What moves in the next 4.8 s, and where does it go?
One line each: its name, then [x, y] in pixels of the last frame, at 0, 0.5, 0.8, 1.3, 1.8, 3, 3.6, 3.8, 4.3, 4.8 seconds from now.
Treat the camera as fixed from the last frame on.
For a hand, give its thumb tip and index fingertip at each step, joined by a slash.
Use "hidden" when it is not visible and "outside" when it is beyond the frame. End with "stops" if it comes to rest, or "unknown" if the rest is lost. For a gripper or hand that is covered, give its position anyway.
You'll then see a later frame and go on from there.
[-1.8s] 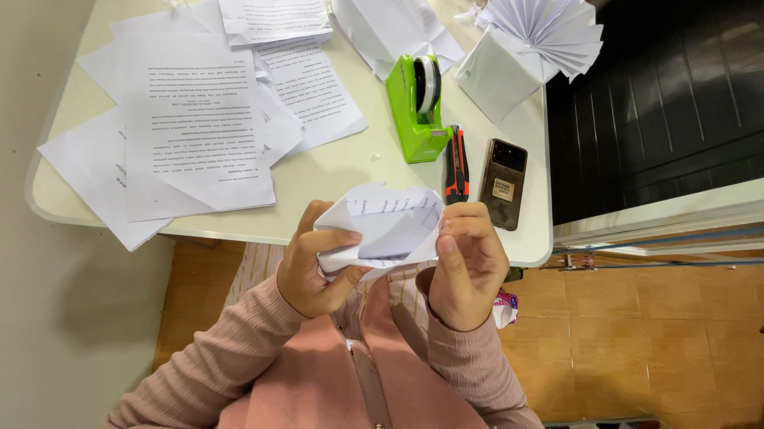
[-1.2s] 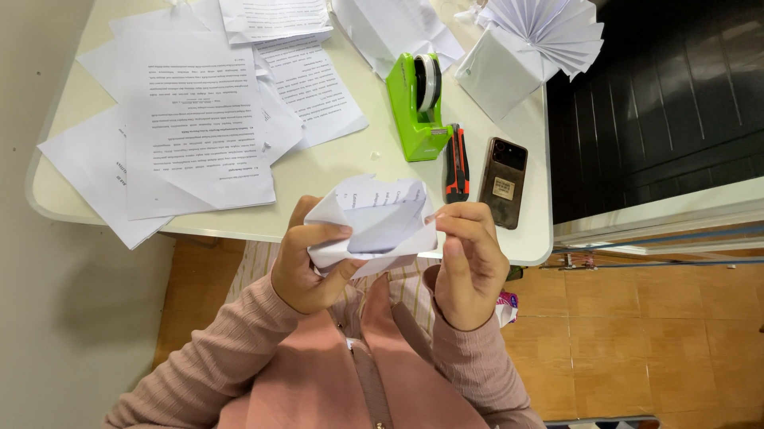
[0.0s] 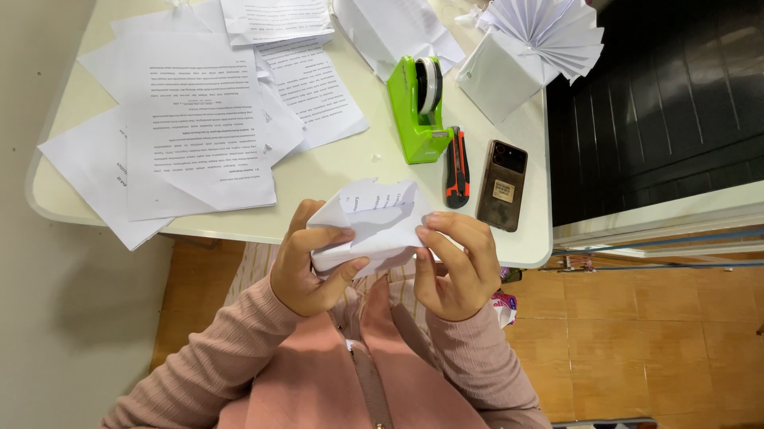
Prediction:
white paper-wrapped box: [370, 226] [368, 213] [371, 212] [371, 213] [366, 204] [365, 212] [369, 209] [371, 210] [369, 213] [362, 212]
left hand: [360, 255]/[346, 238] [353, 232]/[347, 215] [358, 228]/[354, 214] [362, 228]/[357, 213] [360, 215]/[349, 205] [350, 214]/[348, 215] [351, 205]/[337, 225] [355, 209]/[343, 228] [329, 213]/[349, 187] [334, 213]/[330, 223]
right hand: [419, 245]/[419, 229] [427, 232]/[419, 202] [420, 208]/[411, 179] [403, 210]/[400, 180] [440, 209]/[434, 193] [403, 212]/[396, 210] [399, 201]/[419, 177] [400, 203]/[421, 180] [396, 208]/[419, 185] [395, 207]/[415, 187]

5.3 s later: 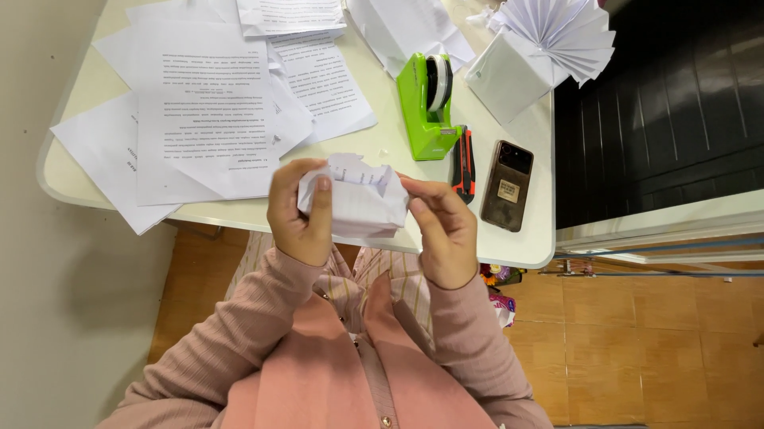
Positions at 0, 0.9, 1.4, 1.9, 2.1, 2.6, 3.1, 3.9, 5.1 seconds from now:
white paper-wrapped box: [356, 200] [363, 218] [377, 230] [379, 264] [378, 267] [377, 266] [379, 266] [389, 249] [383, 230]
left hand: [322, 178]/[318, 163] [326, 173]/[297, 142] [378, 202]/[340, 142] [390, 272]/[353, 139] [385, 277]/[354, 141] [383, 279]/[346, 142] [387, 278]/[340, 146] [404, 270]/[319, 160] [399, 258]/[297, 229]
right hand: [414, 199]/[407, 183] [422, 218]/[414, 216] [415, 222]/[420, 227] [433, 248]/[414, 229] [433, 269]/[426, 247] [435, 244]/[436, 243] [425, 283]/[429, 237] [442, 240]/[472, 225] [434, 244]/[440, 234]

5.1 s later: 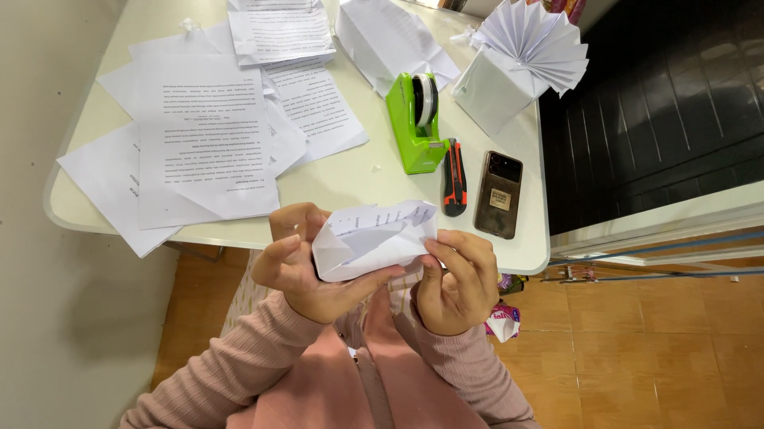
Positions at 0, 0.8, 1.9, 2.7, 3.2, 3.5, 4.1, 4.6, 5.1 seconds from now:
left hand: [392, 268]/[291, 243] [385, 272]/[287, 247] [384, 255]/[311, 243] [384, 255]/[305, 235] [385, 265]/[309, 236] [388, 269]/[315, 234] [383, 275]/[303, 228] [390, 281]/[325, 243] [393, 278]/[318, 244]
right hand: [425, 253]/[431, 243] [415, 262]/[416, 255] [398, 252]/[403, 239] [421, 246]/[444, 211] [411, 246]/[415, 214] [422, 237]/[426, 221] [424, 249]/[420, 242] [415, 253]/[422, 246] [444, 256]/[435, 232]

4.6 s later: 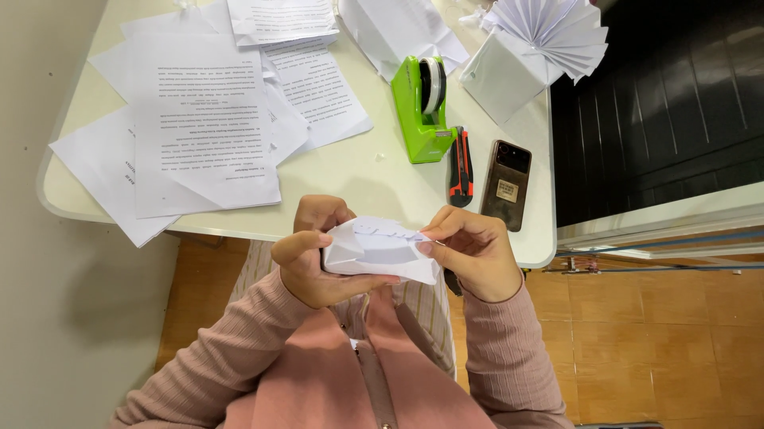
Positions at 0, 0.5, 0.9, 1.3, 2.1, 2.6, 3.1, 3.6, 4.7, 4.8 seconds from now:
white paper-wrapped box: [377, 250] [378, 248] [377, 239] [375, 236] [381, 211] [401, 215] stops
left hand: [392, 276]/[324, 237] [395, 274]/[317, 239] [397, 266]/[313, 235] [392, 260]/[312, 235] [393, 232]/[365, 206] [418, 205]/[399, 217] [434, 217]/[407, 219] [432, 220]/[410, 224] [427, 197]/[404, 205] [431, 205]/[401, 201]
right hand: [418, 247]/[426, 240] [449, 252]/[440, 226] [414, 270]/[434, 256] [415, 263]/[429, 242] [410, 225]/[441, 191] [409, 228]/[436, 204] [410, 231]/[432, 221] [414, 229]/[428, 218] [407, 227]/[457, 201] [404, 229]/[462, 202]

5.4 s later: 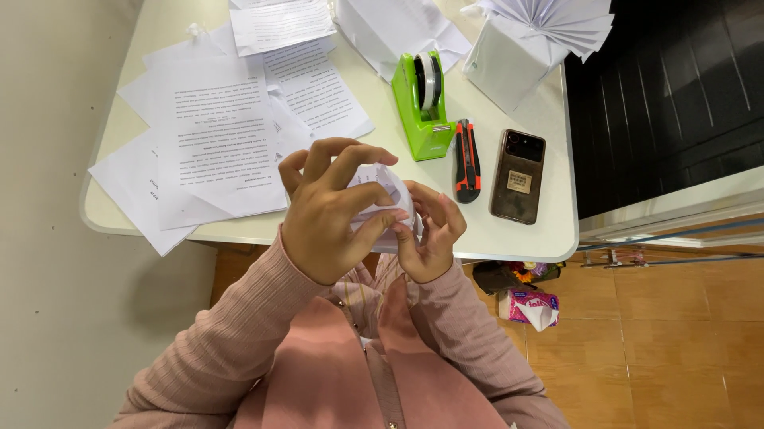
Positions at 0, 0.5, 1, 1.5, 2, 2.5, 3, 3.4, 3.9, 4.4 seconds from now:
white paper-wrapped box: [383, 207] [384, 206] [385, 218] [385, 217] [378, 223] [368, 209] [363, 211] [357, 214] stops
left hand: [403, 205]/[387, 215] [409, 198]/[392, 199] [411, 197]/[369, 203] [415, 190]/[381, 194] [407, 178]/[379, 191] [327, 233]/[283, 204] [333, 238]/[324, 216] [327, 243]/[319, 221] [330, 248]/[321, 225] [330, 249]/[319, 228]
right hand: [401, 220]/[441, 197] [400, 221]/[411, 206] [399, 227]/[415, 209] [399, 225]/[415, 207] [399, 220]/[398, 209] [415, 224]/[434, 208] [410, 227]/[417, 197] [405, 247]/[399, 208] [424, 248]/[409, 210] [403, 229]/[407, 236]

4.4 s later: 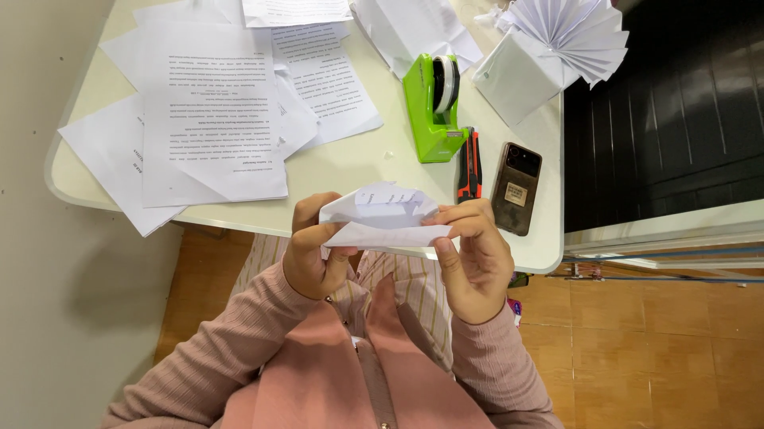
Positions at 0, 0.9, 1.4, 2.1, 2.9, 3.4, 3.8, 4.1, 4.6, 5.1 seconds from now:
white paper-wrapped box: [383, 217] [381, 219] [384, 228] [392, 242] [389, 232] [396, 232] [392, 237] [397, 235] [392, 224] [400, 232]
left hand: [349, 249]/[339, 226] [351, 246]/[337, 227] [356, 248]/[347, 233] [368, 257]/[377, 252] [362, 237]/[370, 236] [365, 253]/[379, 230] [367, 258]/[377, 239] [360, 247]/[373, 225] [357, 243]/[326, 220] [363, 250]/[329, 229]
right hand: [439, 238]/[439, 244] [431, 224]/[439, 231] [416, 230]/[429, 188] [425, 236]/[422, 194] [398, 244]/[385, 228] [444, 233]/[456, 188] [441, 241]/[440, 221] [448, 246]/[440, 218] [446, 238]/[460, 240] [454, 228]/[456, 240]

